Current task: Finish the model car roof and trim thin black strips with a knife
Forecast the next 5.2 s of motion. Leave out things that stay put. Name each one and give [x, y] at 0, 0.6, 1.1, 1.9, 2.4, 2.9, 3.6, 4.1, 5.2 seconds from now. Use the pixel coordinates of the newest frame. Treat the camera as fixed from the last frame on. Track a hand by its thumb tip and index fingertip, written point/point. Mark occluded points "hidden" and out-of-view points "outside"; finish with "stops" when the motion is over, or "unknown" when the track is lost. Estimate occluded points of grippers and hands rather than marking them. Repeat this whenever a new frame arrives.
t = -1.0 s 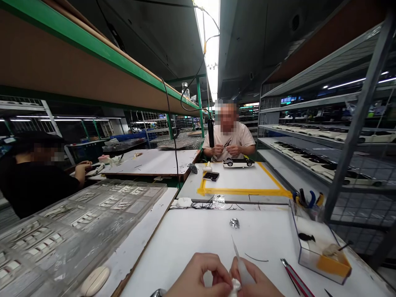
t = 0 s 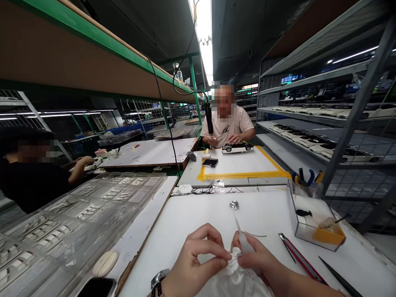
white cloth: [234, 279] [236, 267] [231, 258] [222, 267] [225, 281] [225, 281] [224, 286] [225, 287] [222, 281]
small translucent squeeze bottle: [244, 243] [246, 236] [247, 231] [253, 233] [241, 264] [241, 267] [241, 267] [241, 268] [238, 262]
left hand: [228, 261]/[233, 261] [229, 283]/[227, 261] [219, 240]/[211, 252] [212, 223]/[210, 237] [218, 231]/[221, 240] [218, 232]/[220, 242] [226, 253]/[224, 248] [227, 250]/[224, 248] [222, 243]/[219, 244]
right hand: [241, 265]/[240, 251] [239, 251]/[243, 244] [234, 236]/[243, 241] [242, 234]/[248, 247] [230, 272]/[237, 282] [230, 275]/[236, 286] [231, 272]/[235, 286] [232, 274]/[234, 283] [230, 272]/[231, 278]

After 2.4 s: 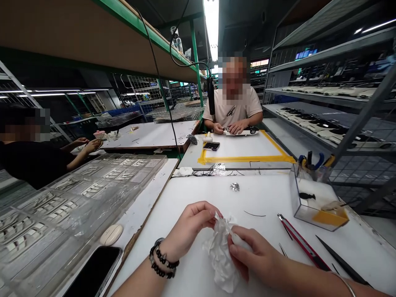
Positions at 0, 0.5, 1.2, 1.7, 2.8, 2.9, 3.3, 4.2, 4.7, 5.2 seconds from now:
white cloth: [223, 254] [222, 254] [222, 258] [222, 259] [219, 254] [218, 248] [217, 246] [209, 238] [203, 237] [163, 210]
small translucent squeeze bottle: [239, 240] [239, 242] [239, 243] [239, 243] [235, 238] [235, 238] [234, 236] [262, 192] [273, 183] [266, 190]
red utility knife: [300, 240] [300, 240] [300, 240] [300, 240] [300, 240] [300, 240] [300, 240] [300, 240] [300, 240] [317, 257]
left hand: [218, 211]/[221, 219] [218, 212]/[220, 221] [226, 232]/[223, 227] [226, 229]/[223, 227] [221, 222]/[218, 222] [221, 221]/[216, 222] [216, 216]/[215, 216] [210, 197]/[207, 200] [203, 193]/[201, 195] [189, 191]/[187, 187]
right hand: [228, 247]/[234, 255] [228, 250]/[233, 259] [229, 248]/[232, 258] [230, 249]/[231, 256] [228, 247]/[228, 252] [228, 247]/[226, 249] [226, 246]/[225, 247] [254, 193]/[257, 197] [260, 194]/[273, 172] [323, 263]/[309, 245]

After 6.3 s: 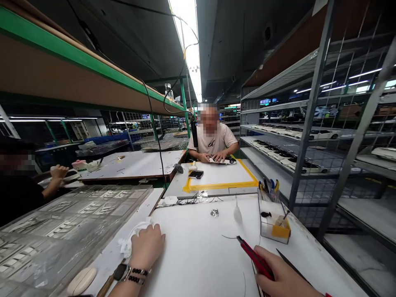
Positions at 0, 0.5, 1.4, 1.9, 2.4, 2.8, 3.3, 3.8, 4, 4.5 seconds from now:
white cloth: [131, 240] [141, 234] stops
red utility knife: [255, 257] [254, 256] [251, 255] [254, 255] [255, 253] [269, 240] [254, 257] [255, 257] [255, 256] [258, 257]
black tweezers: [257, 279] [240, 273] [213, 264] [213, 259] [213, 262] [215, 262] [214, 260] [213, 265] [213, 265] [211, 256]

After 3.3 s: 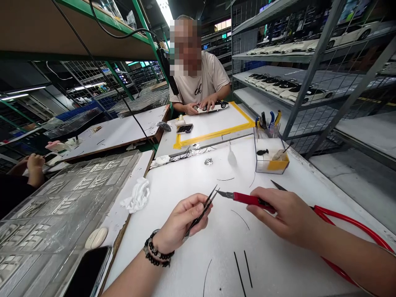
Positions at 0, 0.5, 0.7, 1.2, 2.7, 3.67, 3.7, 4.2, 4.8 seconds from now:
red utility knife: [247, 199] [247, 199] [247, 198] [251, 200] [257, 182] [246, 204] [246, 204] [245, 198] [244, 201]
black tweezers: [202, 212] [201, 219] [199, 219] [198, 209] [205, 232] [204, 233] [204, 233] [206, 236] [208, 211]
left hand: [205, 205]/[211, 210] [203, 212]/[209, 219] [202, 210]/[208, 218] [202, 203]/[207, 207] [209, 223]/[213, 228] [208, 219]/[211, 224] [208, 219]/[211, 225] [209, 220]/[212, 223] [209, 213]/[208, 214]
right hand: [249, 206]/[254, 210] [252, 205]/[255, 207] [251, 207]/[254, 207] [255, 206]/[257, 208] [258, 187]/[261, 195] [251, 210]/[257, 214] [251, 210]/[257, 214] [249, 206]/[256, 209] [248, 207]/[257, 212]

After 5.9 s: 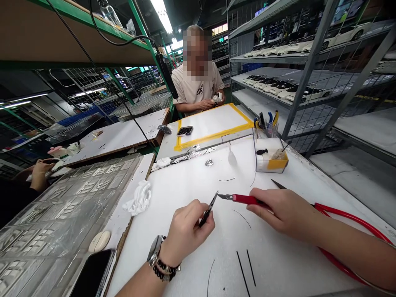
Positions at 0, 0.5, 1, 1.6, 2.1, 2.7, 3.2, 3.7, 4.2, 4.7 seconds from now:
red utility knife: [244, 199] [242, 202] [244, 197] [244, 197] [244, 197] [256, 176] [243, 199] [243, 201] [245, 195] [251, 188]
black tweezers: [207, 212] [206, 199] [204, 204] [203, 204] [203, 204] [203, 207] [206, 199] [208, 199] [207, 200] [208, 211]
left hand: [207, 212]/[209, 215] [200, 207]/[203, 211] [203, 208]/[210, 205] [202, 207]/[208, 206] [201, 206]/[207, 207] [201, 208]/[207, 211] [201, 207]/[207, 210] [201, 207]/[207, 212] [202, 208]/[207, 209] [204, 216]/[213, 217]
right hand: [248, 205]/[258, 210] [247, 209]/[257, 212] [247, 205]/[257, 209] [247, 203]/[257, 209] [248, 204]/[257, 209] [255, 186]/[264, 192] [247, 205]/[257, 210] [248, 204]/[258, 209] [248, 203]/[257, 207] [254, 192]/[262, 197]

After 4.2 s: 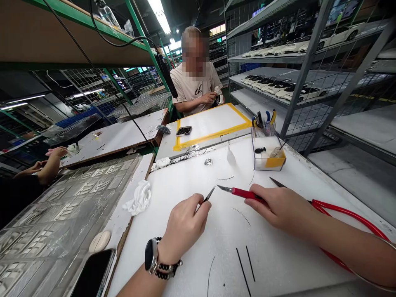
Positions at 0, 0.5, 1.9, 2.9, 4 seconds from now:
red utility knife: [244, 193] [251, 186] [246, 187] [243, 194] [244, 192]
black tweezers: [207, 198] [208, 209] [199, 216] [204, 208] [200, 224]
left hand: [202, 206]/[207, 207] [204, 214]/[212, 215] [207, 206]/[197, 205] [206, 208]/[204, 204] [213, 206]/[205, 200]
right hand: [247, 200]/[256, 204] [253, 190]/[261, 195] [248, 195]/[256, 201] [246, 200]/[254, 204] [247, 198]/[255, 204]

